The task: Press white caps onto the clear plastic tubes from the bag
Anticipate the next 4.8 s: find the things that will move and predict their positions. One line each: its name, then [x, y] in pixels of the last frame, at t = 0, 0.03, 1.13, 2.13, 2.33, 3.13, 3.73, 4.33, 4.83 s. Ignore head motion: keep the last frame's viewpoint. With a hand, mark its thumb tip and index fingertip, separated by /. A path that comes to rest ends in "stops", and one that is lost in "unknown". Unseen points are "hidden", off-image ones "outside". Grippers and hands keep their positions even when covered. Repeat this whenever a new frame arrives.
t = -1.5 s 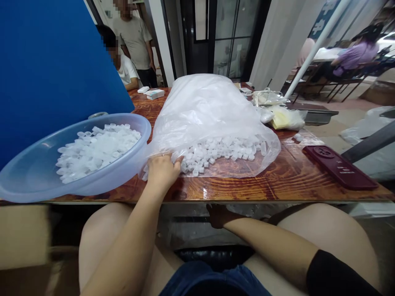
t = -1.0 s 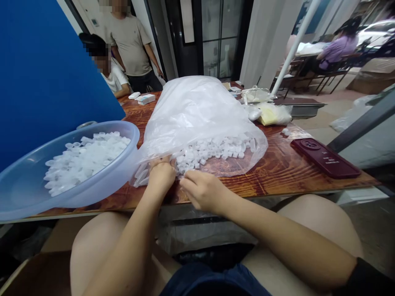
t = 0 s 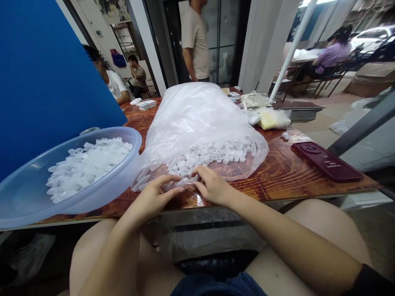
clear plastic tube: [184, 182] [184, 182] [185, 190] [189, 180] [193, 177] [192, 183] [195, 182] hidden hidden
left hand: [183, 188]/[182, 181] [183, 188]/[182, 181] [187, 193]/[191, 187] [188, 185]/[193, 177] [188, 179]/[190, 180] [182, 178]/[186, 193] [190, 190]/[188, 206] [156, 184]/[146, 172] [153, 181]/[146, 172]
right hand: [196, 182]/[191, 179] [197, 181]/[191, 178] [192, 185]/[188, 176] [193, 177]/[198, 180] [198, 177]/[201, 174] [202, 187]/[198, 179] [204, 169]/[203, 171] [190, 225]/[191, 237] [204, 241]/[200, 230]

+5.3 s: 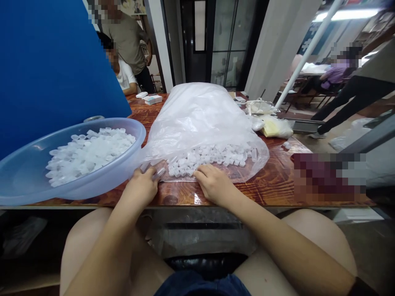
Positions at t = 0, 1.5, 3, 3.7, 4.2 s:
clear plastic tube: [160, 173] [189, 184] [189, 179] [190, 184] [194, 179]
clear plastic tube: hidden hidden hidden [175, 198] [167, 176]
left hand: [158, 175]/[157, 171] [187, 189]/[186, 183] [182, 182]/[186, 175] [182, 178]/[183, 194] [183, 187]/[187, 188]
right hand: [201, 178]/[195, 177] [203, 181]/[196, 182] [196, 180]/[195, 177] [201, 193]/[191, 182] [204, 173]/[202, 172]

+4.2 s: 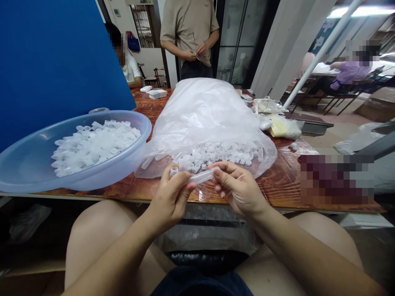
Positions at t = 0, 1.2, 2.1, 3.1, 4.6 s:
clear plastic tube: hidden [179, 167] [197, 176] [200, 175] [204, 177]
clear plastic tube: [174, 172] [170, 172] [180, 173] [180, 174] [176, 181]
left hand: [191, 184]/[195, 184] [180, 166]/[181, 154] [199, 172]/[187, 171] [198, 169]/[184, 176] [198, 179]/[197, 184]

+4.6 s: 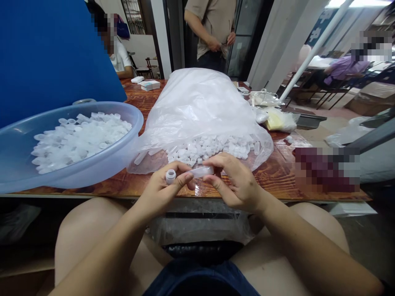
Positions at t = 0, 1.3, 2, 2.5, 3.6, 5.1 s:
clear plastic tube: [200, 172] [199, 174] [205, 185] hidden hidden hidden
clear plastic tube: [170, 176] [184, 193] [164, 164] [160, 161] [155, 161] [188, 200]
small white cap: [210, 170] [208, 169] [202, 180] hidden hidden hidden
left hand: [193, 174]/[193, 178] [196, 183]/[192, 183] [180, 164]/[172, 164] [166, 164]/[165, 160] [177, 165]/[172, 162] [189, 214]/[194, 207]
right hand: [209, 177]/[205, 168] [207, 168]/[208, 177] [203, 171]/[197, 189] [184, 213]/[189, 222] [185, 205]/[181, 198] [200, 198]/[193, 204]

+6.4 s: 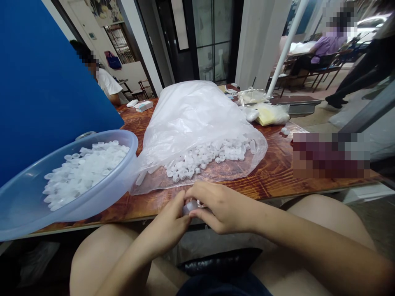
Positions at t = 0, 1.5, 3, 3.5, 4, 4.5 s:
clear plastic tube: [189, 207] [194, 186] [225, 172] [195, 238] hidden hidden
small white cap: hidden [203, 175] [224, 164] hidden hidden hidden
left hand: [194, 213]/[196, 205] [187, 195]/[184, 209] [163, 169]/[158, 168] [157, 172]/[151, 173] [152, 178]/[150, 176] [178, 177]/[179, 186]
right hand: [192, 214]/[186, 205] [201, 176]/[200, 177] [217, 157]/[223, 174] [197, 251]/[200, 242] [191, 247]/[196, 238] [200, 175]/[192, 174]

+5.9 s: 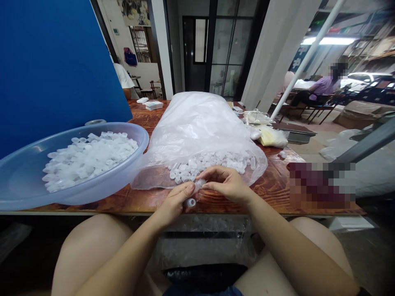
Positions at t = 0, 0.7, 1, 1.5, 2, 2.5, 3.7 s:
clear plastic tube: [190, 202] [188, 206] [187, 207] [189, 209] [188, 204] hidden [173, 181]
left hand: [196, 183]/[194, 199] [196, 186]/[197, 205] [195, 187]/[195, 205] [195, 184]/[192, 206] [192, 189]/[190, 202] [198, 196]/[191, 201] [180, 184]/[186, 175]
right hand: [202, 188]/[201, 179] [202, 191]/[200, 176] [202, 193]/[200, 189] [199, 190]/[198, 193] [205, 188]/[204, 189] [206, 177]/[207, 188] [183, 268]/[182, 248]

